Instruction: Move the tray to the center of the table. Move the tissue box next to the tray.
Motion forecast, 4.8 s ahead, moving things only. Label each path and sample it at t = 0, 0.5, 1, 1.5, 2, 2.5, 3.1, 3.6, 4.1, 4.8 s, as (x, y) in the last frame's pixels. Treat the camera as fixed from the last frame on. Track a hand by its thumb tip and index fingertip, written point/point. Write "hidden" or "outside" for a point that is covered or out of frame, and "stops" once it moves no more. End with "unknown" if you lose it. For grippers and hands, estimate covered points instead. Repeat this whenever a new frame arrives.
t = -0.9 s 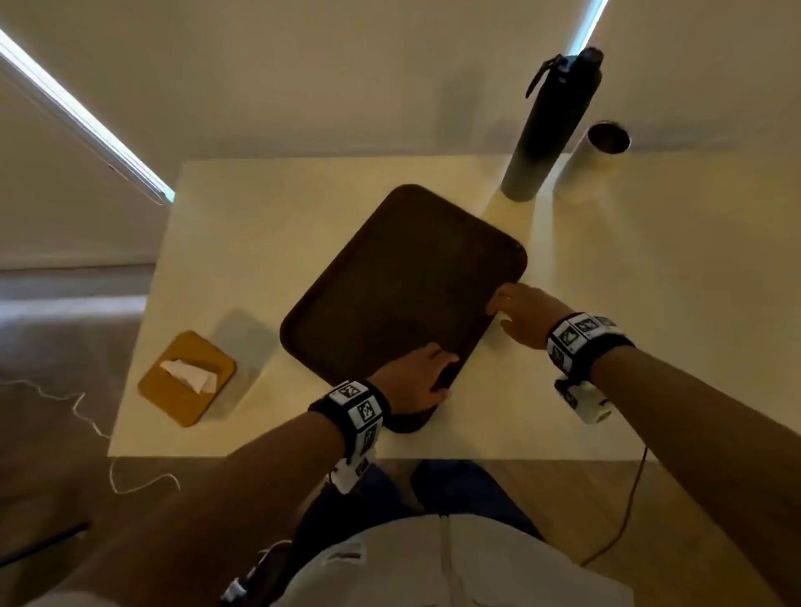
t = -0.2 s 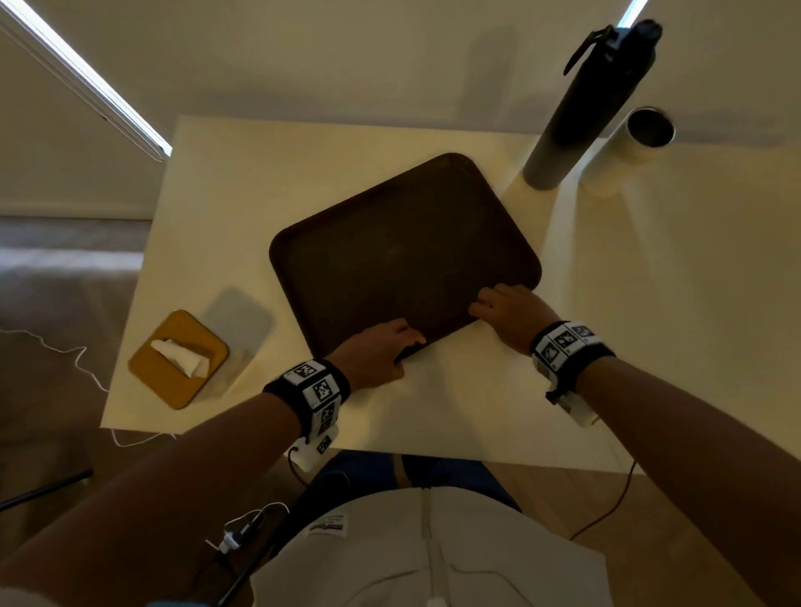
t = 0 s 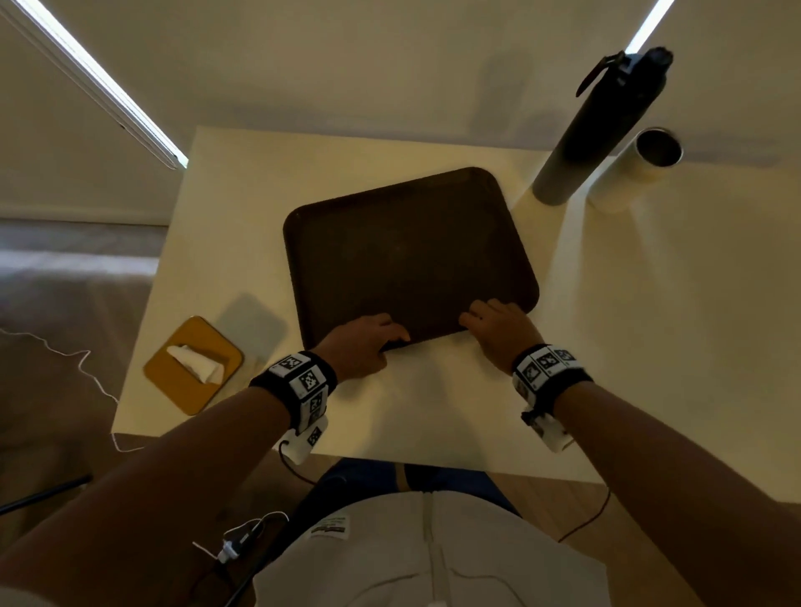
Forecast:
dark brown tray: (411, 263) (402, 233) (405, 234) (397, 223) stops
tissue box with wooden lid: (194, 365) (194, 365) (194, 365) (194, 365) (194, 365) (194, 365) (194, 365) (177, 362) (165, 241) (201, 142)
left hand: (380, 356)/(405, 337) (347, 311)/(364, 291) (313, 307)/(282, 262) (301, 286)/(279, 243) (304, 291)/(280, 246) (303, 287)/(281, 245) (172, 358)/(167, 327) (166, 401)/(185, 323) (162, 281)/(181, 219) (199, 183)/(210, 138)
right hand: (491, 335)/(466, 322) (443, 316)/(439, 306) (470, 317)/(510, 280) (455, 304)/(499, 273) (459, 305)/(501, 274) (459, 305)/(503, 268) (299, 360)/(287, 312) (222, 391)/(221, 325) (212, 274)/(216, 218) (238, 175)/(246, 130)

